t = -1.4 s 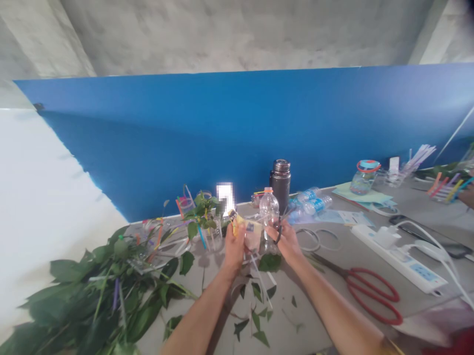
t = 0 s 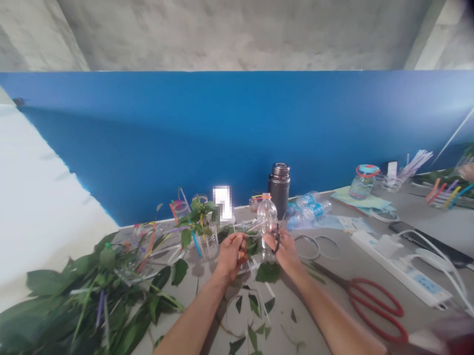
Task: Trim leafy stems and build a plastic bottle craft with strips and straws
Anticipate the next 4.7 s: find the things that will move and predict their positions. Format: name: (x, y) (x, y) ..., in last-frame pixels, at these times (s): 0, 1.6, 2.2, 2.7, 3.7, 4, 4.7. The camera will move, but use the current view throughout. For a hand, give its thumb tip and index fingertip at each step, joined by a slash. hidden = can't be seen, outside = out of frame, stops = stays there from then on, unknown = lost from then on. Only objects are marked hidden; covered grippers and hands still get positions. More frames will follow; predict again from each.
clear plastic bottle with orange neck: (267, 223) (257, 228) (249, 233) (244, 235) (233, 229) (230, 231) (237, 228)
small black-handled scissors: (276, 239) (271, 243) (270, 241) (267, 246) (272, 221) (256, 232) (263, 232)
thin plastic strip ring: (250, 245) (240, 306) stops
left hand: (247, 234)/(245, 237) (222, 332)/(231, 296) (253, 259)/(253, 240) (246, 253)/(246, 242) (235, 243)/(235, 237) (234, 246)/(234, 237) (232, 241)/(234, 236)
right hand: (266, 234)/(268, 234) (258, 244)/(259, 242) (259, 242)/(257, 241) (252, 251)/(255, 246) (260, 219)/(262, 225) (256, 226)/(247, 238) (258, 236)/(256, 232)

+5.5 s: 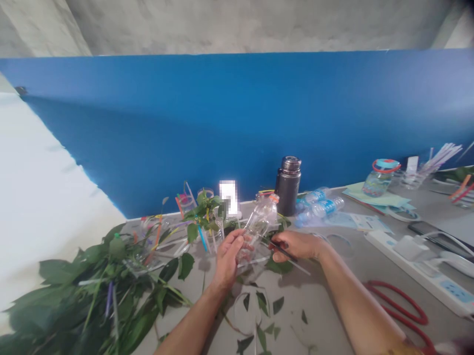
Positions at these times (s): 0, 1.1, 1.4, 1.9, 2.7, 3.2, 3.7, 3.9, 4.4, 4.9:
clear plastic bottle with orange neck: (257, 225) (248, 219) (250, 217) (251, 219) (249, 217) (248, 218) (249, 219) (248, 214) (247, 215) (252, 218)
small black-handled scissors: (274, 246) (282, 244) (283, 243) (283, 243) (282, 243) (281, 244) (278, 241) (277, 238) (281, 243) (283, 245)
right hand: (274, 259)/(272, 255) (280, 258)/(295, 253) (281, 257)/(295, 252) (282, 257)/(295, 252) (279, 257)/(294, 251) (278, 257)/(293, 251) (277, 254)/(287, 249) (273, 251)/(285, 249) (277, 256)/(293, 252) (279, 261)/(293, 255)

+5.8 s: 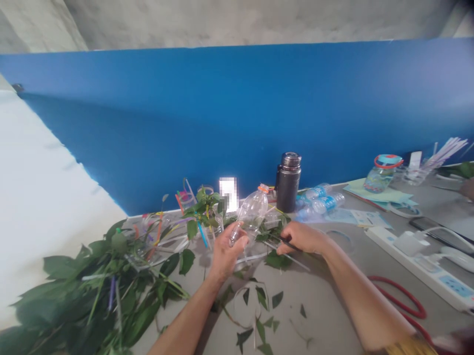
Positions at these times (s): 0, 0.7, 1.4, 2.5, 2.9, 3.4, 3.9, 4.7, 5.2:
clear plastic bottle with orange neck: (250, 216) (248, 218) (246, 216) (245, 215) (244, 221) (244, 224) (245, 221) (245, 219) (242, 229)
left hand: (247, 237)/(244, 225) (248, 242)/(244, 232) (249, 240)/(242, 234) (249, 241)/(244, 236) (249, 241)/(247, 235) (249, 240)/(250, 231) (250, 243)/(247, 229) (251, 240)/(244, 229) (252, 245)/(245, 232)

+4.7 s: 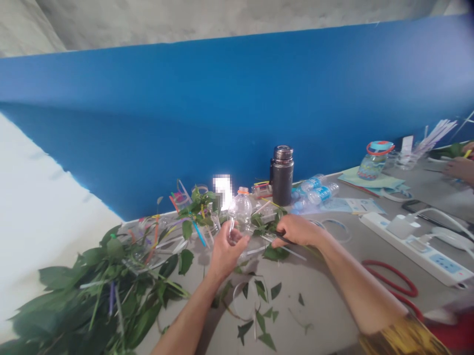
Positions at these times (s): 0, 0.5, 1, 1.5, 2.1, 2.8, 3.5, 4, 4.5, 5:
clear plastic bottle with orange neck: (240, 216) (238, 225) (246, 234) (248, 232) (247, 229) (246, 226) (248, 224) (247, 223) (248, 225) (250, 221)
small black-handled scissors: (277, 235) (275, 234) (274, 241) (275, 242) (273, 242) stops
left hand: (247, 236)/(240, 226) (248, 241)/(242, 229) (254, 247)/(252, 237) (254, 250)/(251, 241) (255, 249)/(251, 240) (251, 249)/(245, 241) (250, 252)/(242, 240) (246, 249)/(239, 241) (246, 251)/(238, 241) (255, 249)/(241, 231)
right hand: (275, 246)/(290, 241) (272, 246)/(287, 238) (271, 255)/(288, 249) (271, 258)/(289, 252) (271, 256)/(288, 250) (270, 259)/(287, 253) (266, 259)/(285, 252) (262, 260)/(280, 255) (265, 259)/(283, 256) (267, 256)/(286, 250)

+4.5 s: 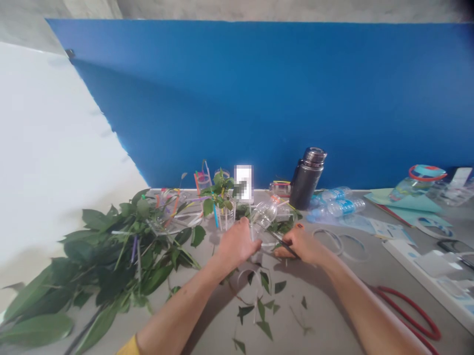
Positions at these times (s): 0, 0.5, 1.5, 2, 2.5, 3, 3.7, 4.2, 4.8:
clear plastic bottle with orange neck: (263, 217) (267, 214) (267, 210) stops
left hand: (257, 241)/(250, 230) (267, 241)/(254, 221) (259, 238)/(253, 227) (257, 236)/(250, 228) (255, 236)/(247, 226) (254, 236)/(248, 224) (252, 234)/(249, 224) (260, 232)/(248, 217) (259, 232)/(249, 221)

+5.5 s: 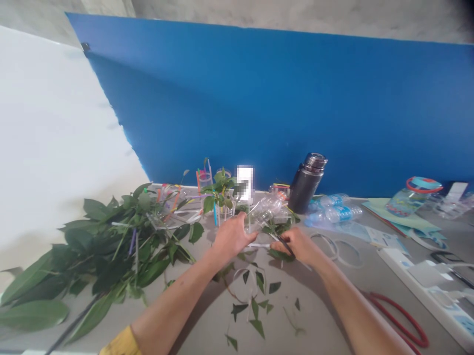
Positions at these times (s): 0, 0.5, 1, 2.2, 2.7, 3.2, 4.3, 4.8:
left hand: (255, 232)/(246, 219) (255, 232)/(246, 222) (251, 229)/(243, 218) (256, 224)/(247, 210) (256, 225)/(249, 211) (253, 224)/(246, 209) (250, 223)/(249, 205) (250, 223)/(250, 206)
right hand: (270, 247)/(287, 253) (268, 246)/(286, 253) (268, 245)/(285, 251) (271, 243)/(285, 251) (268, 241)/(285, 250) (264, 241)/(278, 251) (264, 239)/(275, 251) (262, 238)/(272, 251)

